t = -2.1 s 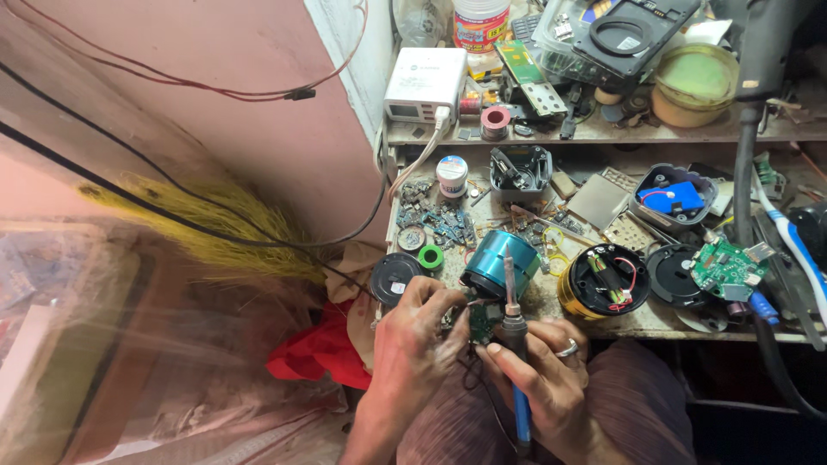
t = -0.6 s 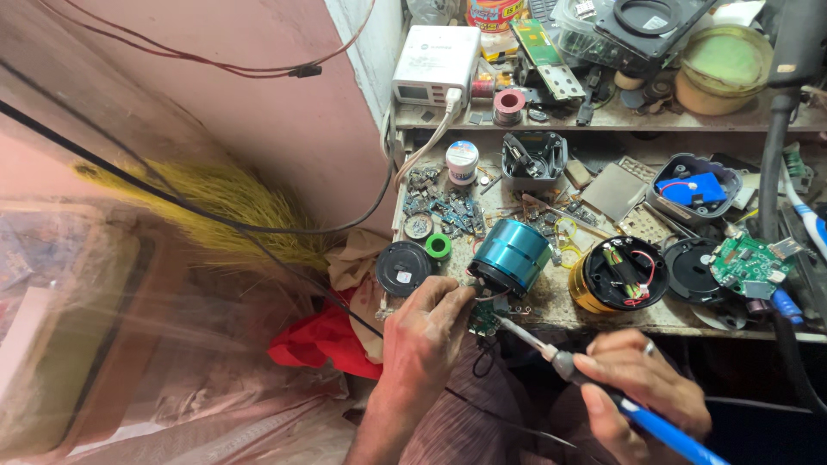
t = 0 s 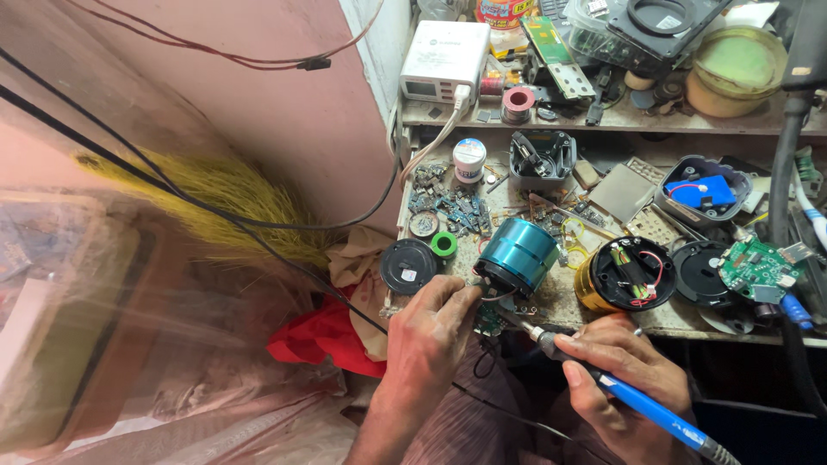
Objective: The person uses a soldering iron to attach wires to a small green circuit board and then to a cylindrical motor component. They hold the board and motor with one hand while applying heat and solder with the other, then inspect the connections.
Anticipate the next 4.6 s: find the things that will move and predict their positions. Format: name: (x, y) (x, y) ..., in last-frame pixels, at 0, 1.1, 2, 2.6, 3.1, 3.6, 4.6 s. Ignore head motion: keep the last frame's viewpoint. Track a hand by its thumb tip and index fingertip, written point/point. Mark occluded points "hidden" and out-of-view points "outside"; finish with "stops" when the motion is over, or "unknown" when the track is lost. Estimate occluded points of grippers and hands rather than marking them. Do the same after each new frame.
blue-handled soldering iron: (588, 366) (605, 372) (636, 376) (661, 370) (562, 255) (555, 201) (569, 166)
small round green circuit board: (488, 318) (491, 316) (487, 312) (481, 312) (471, 304) stops
teal metal cylindrical housing: (517, 254) (517, 254) (517, 254) (517, 254) (514, 250) (510, 239) (516, 229)
left hand: (477, 307)/(476, 290) (476, 308)/(478, 288) (472, 309)/(468, 278) (496, 327)/(454, 275) (495, 322)/(444, 267) (504, 310)/(444, 250) (498, 296)/(444, 228)
right hand: (568, 365)/(565, 339) (597, 378)/(592, 351) (657, 400)/(652, 360) (679, 410)/(685, 365) (525, 294)/(530, 261) (518, 252)/(529, 206) (534, 215)/(543, 176)

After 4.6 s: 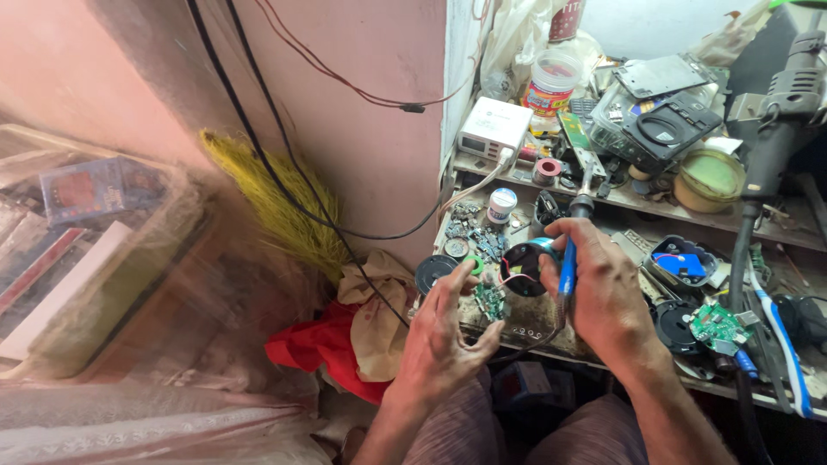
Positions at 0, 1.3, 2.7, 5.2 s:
blue-handled soldering iron: (576, 226) (559, 249) (580, 310) hidden
teal metal cylindrical housing: (527, 267) (523, 274) (537, 289) (537, 289)
left hand: (501, 325)/(468, 255) (450, 316)/(415, 264) (445, 408)/(426, 385) outside
right hand: (542, 261)/(554, 230) (532, 288)/(537, 256) (561, 367)/(550, 312) unknown

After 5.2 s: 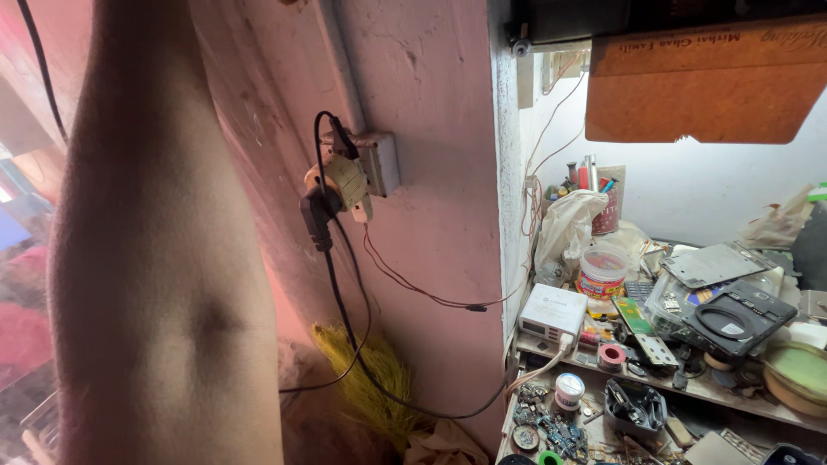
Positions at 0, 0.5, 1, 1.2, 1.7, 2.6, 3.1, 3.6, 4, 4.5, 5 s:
small round green circuit board: outside outside outside outside outside outside (579, 456) (576, 451) (583, 442) (587, 438) (592, 436)

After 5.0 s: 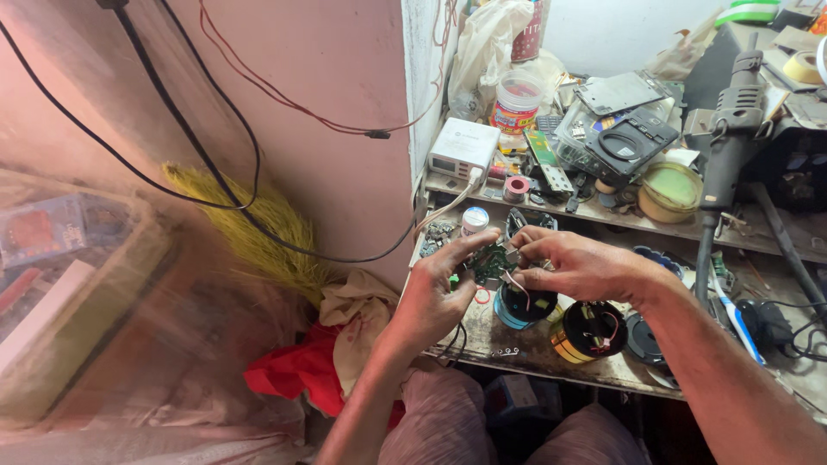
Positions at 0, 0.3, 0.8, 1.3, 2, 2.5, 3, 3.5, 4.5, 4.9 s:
left hand: (471, 277)/(495, 231) (474, 277)/(496, 232) (471, 276)/(495, 228) (480, 273)/(494, 228) (473, 268)/(480, 225) (473, 266)/(472, 227) (469, 270)/(468, 234) (472, 275)/(475, 241) (474, 271)/(485, 242) (480, 269)/(489, 240)
right hand: (515, 283)/(508, 281) (515, 280)/(512, 282) (518, 274)/(514, 277) (525, 292)/(522, 289) (524, 281)/(522, 266) (521, 276)/(523, 254) (521, 280)/(511, 262) (519, 277)/(523, 261) (525, 282)/(516, 272) (522, 283)/(515, 272)

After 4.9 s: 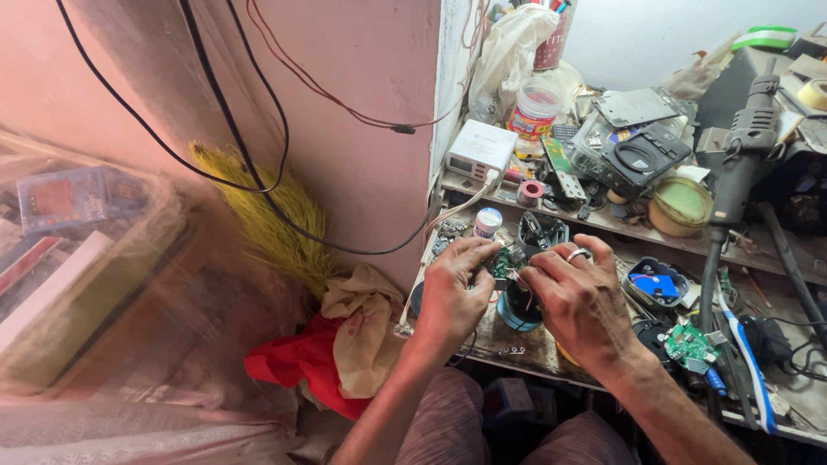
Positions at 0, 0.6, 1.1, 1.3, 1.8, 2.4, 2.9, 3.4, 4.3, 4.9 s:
small round green circuit board: (505, 261) (508, 263) (510, 265) (508, 266) (501, 261) (500, 256) (499, 258) (500, 261) (491, 271) (486, 276)
left hand: (487, 270)/(498, 242) (496, 267)/(503, 242) (495, 268)/(501, 246) (493, 271)/(502, 249) (497, 268)/(499, 234) (503, 266)/(497, 236) (505, 266)/(496, 236) (504, 276)/(488, 241) (482, 282)/(469, 237) (467, 283)/(457, 243)
right hand: (529, 287)/(522, 275) (529, 285)/(524, 273) (529, 285)/(525, 275) (528, 285)/(525, 275) (528, 288)/(531, 274) (525, 286)/(530, 275) (523, 288)/(529, 274) (574, 279)/(571, 265) (547, 312)/(550, 297) (453, 362)/(471, 343)

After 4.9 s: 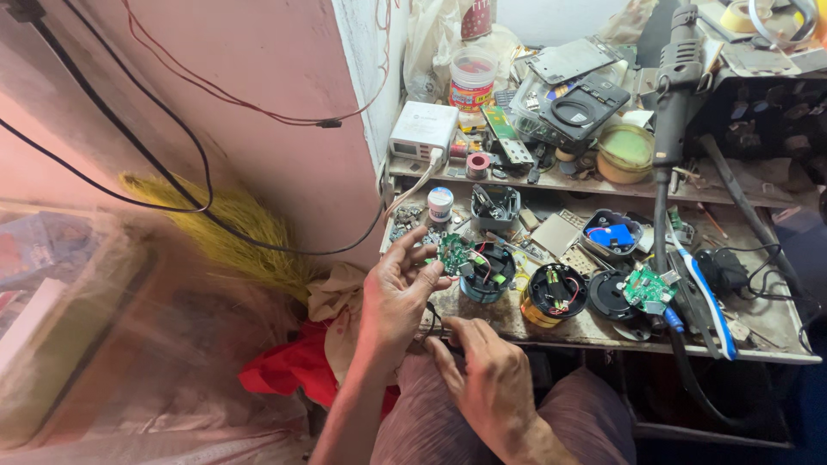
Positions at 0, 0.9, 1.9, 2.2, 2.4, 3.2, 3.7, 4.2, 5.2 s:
small round green circuit board: (455, 253) (459, 255) (464, 248) (461, 246) (458, 244) (473, 252) (474, 252) (467, 255) (478, 264)
thin black looped cable: (432, 322) (457, 317) (577, 358) (569, 361) (561, 342) (572, 355) (570, 321) (565, 324) (555, 339)
left hand: (437, 264)/(423, 226) (430, 260)/(432, 232) (473, 283)/(458, 192) (471, 282)/(462, 190) (466, 279)/(457, 191) (478, 290)/(467, 185) (481, 286)/(476, 184) (468, 287)/(469, 198) (475, 297)/(498, 231)
right hand: (433, 342)/(448, 321) (453, 319)/(447, 325) (569, 290)/(555, 268) (570, 299)/(562, 270) (557, 305)/(553, 276) (583, 294)/(575, 274) (574, 311)/(567, 290) (570, 321)/(563, 298) (532, 341)/(550, 311)

